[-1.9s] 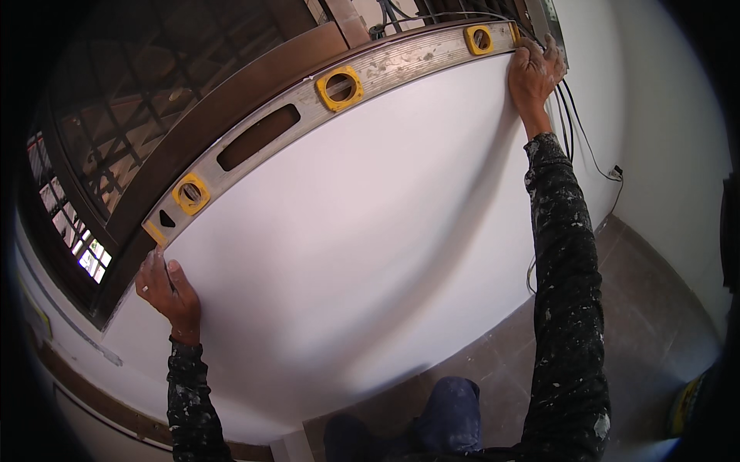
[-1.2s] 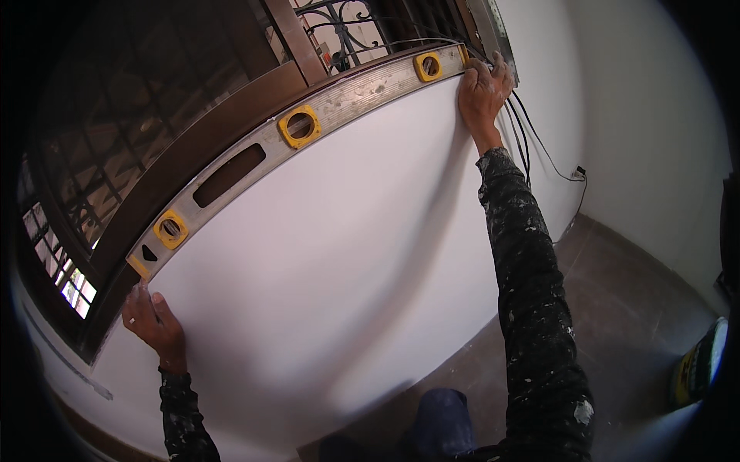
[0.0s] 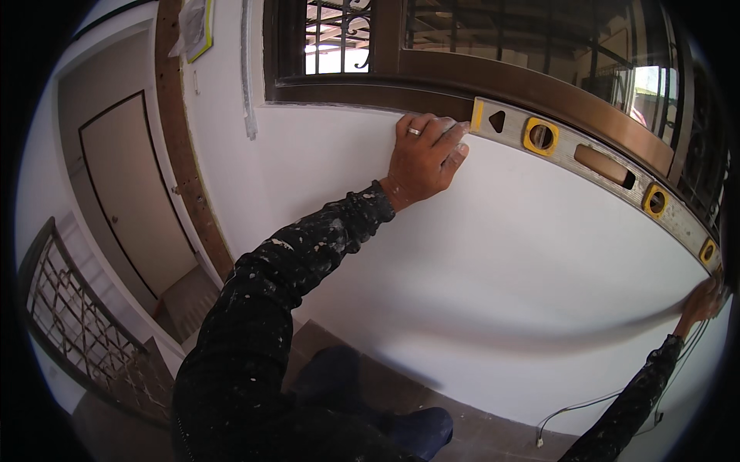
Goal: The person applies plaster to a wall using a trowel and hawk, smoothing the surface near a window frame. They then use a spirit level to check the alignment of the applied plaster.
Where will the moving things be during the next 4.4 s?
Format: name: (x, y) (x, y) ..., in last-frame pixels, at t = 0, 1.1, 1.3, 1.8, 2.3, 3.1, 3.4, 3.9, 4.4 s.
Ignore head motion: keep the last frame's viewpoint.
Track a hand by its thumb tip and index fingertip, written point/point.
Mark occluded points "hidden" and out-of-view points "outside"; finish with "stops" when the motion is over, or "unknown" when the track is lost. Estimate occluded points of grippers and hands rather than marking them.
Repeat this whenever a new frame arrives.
left hand: (461, 149)/(464, 128) (459, 149)/(462, 128) (454, 148)/(457, 128) (438, 140)/(438, 118) (432, 137)/(430, 117) (436, 141)/(434, 118) (435, 140)/(435, 118) (430, 136)/(428, 115) (427, 135)/(425, 114)

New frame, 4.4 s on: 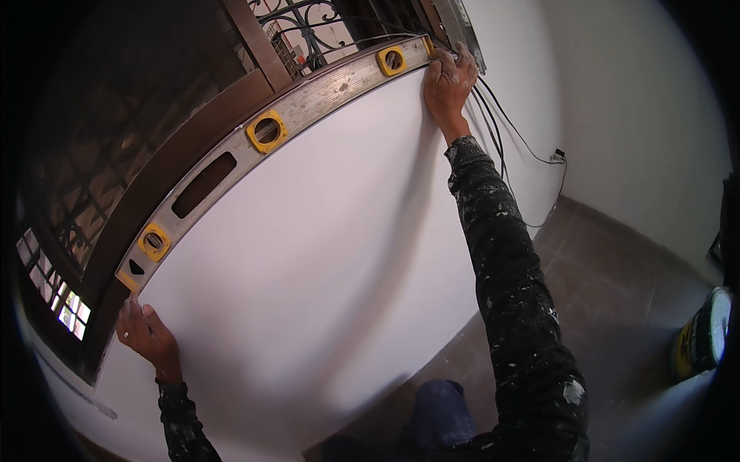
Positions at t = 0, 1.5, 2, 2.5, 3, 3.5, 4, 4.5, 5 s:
silver spirit level with yellow vials: (265, 134) (278, 126) (291, 117) (280, 124) (140, 259) (124, 298) (124, 305) (120, 297) (118, 302)
left hand: (144, 308)/(130, 296) (151, 304)/(139, 290) (159, 295)/(142, 285) (144, 292)/(129, 290) (101, 355)/(100, 368) (100, 360)/(105, 376) (101, 364)/(103, 371) stops
right hand: (436, 61)/(433, 52) (449, 58)/(447, 44) (453, 54)/(452, 45) (450, 57)/(460, 53) (302, 118)/(321, 97) (229, 178)/(252, 144) (225, 187)/(246, 152) (232, 173)/(244, 146) (230, 189)/(238, 159)

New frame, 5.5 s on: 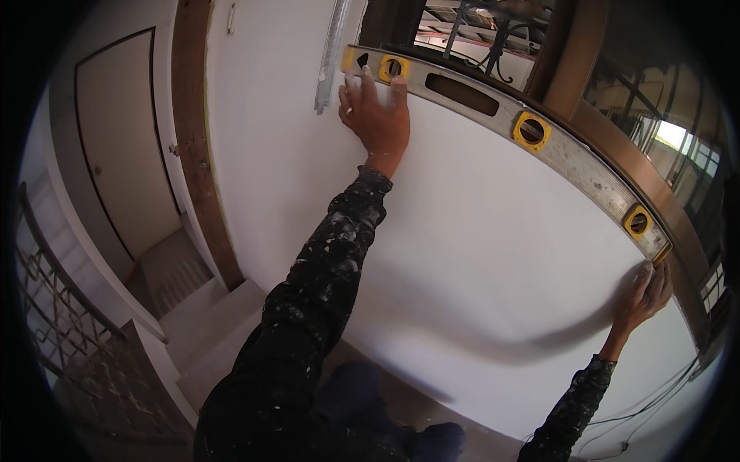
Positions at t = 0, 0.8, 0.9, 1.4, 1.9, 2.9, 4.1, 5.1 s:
left hand: (401, 82)/(366, 70) (401, 80)/(365, 65) (402, 80)/(365, 66) (400, 79)/(364, 65) (395, 77)/(363, 61) (386, 79)/(357, 64) unknown

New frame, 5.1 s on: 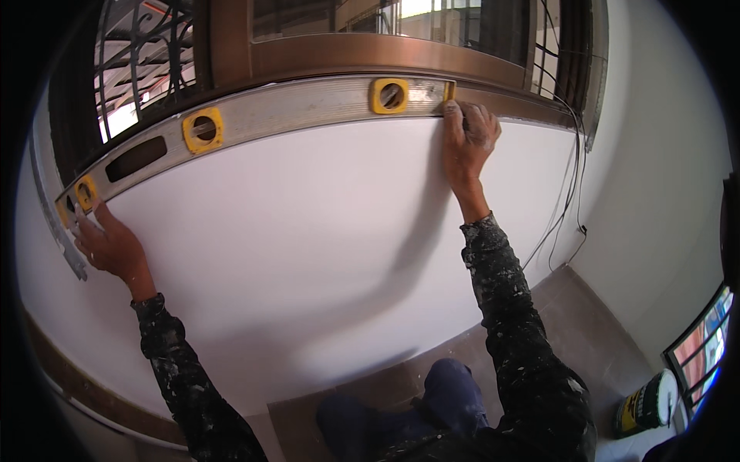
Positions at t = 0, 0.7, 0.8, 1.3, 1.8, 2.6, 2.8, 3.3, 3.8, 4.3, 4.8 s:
left hand: (99, 202)/(78, 205) (104, 201)/(81, 207) (105, 198)/(81, 204) (89, 223)/(75, 241) (89, 226)/(73, 241) (93, 219)/(80, 234) (90, 217)/(81, 232) (91, 214)/(81, 231) (92, 214)/(84, 235) stops

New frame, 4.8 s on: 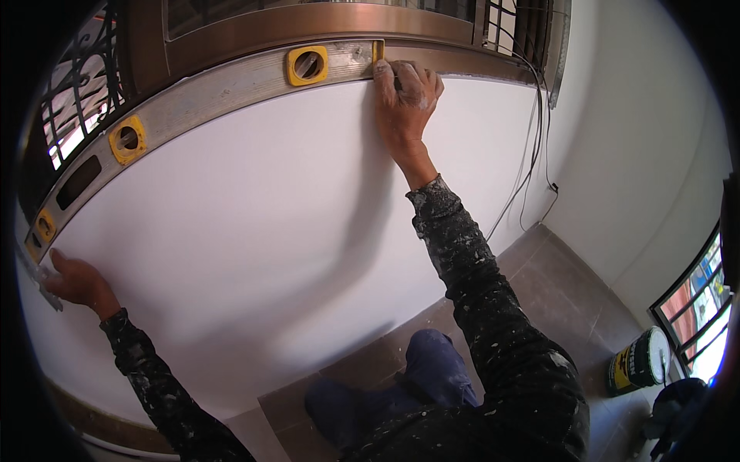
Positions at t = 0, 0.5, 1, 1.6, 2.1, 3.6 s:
left hand: (58, 247)/(56, 269) (57, 248)/(50, 264) (58, 256)/(52, 251) (56, 250)/(50, 259) (57, 245)/(54, 265) (55, 244)/(41, 259)

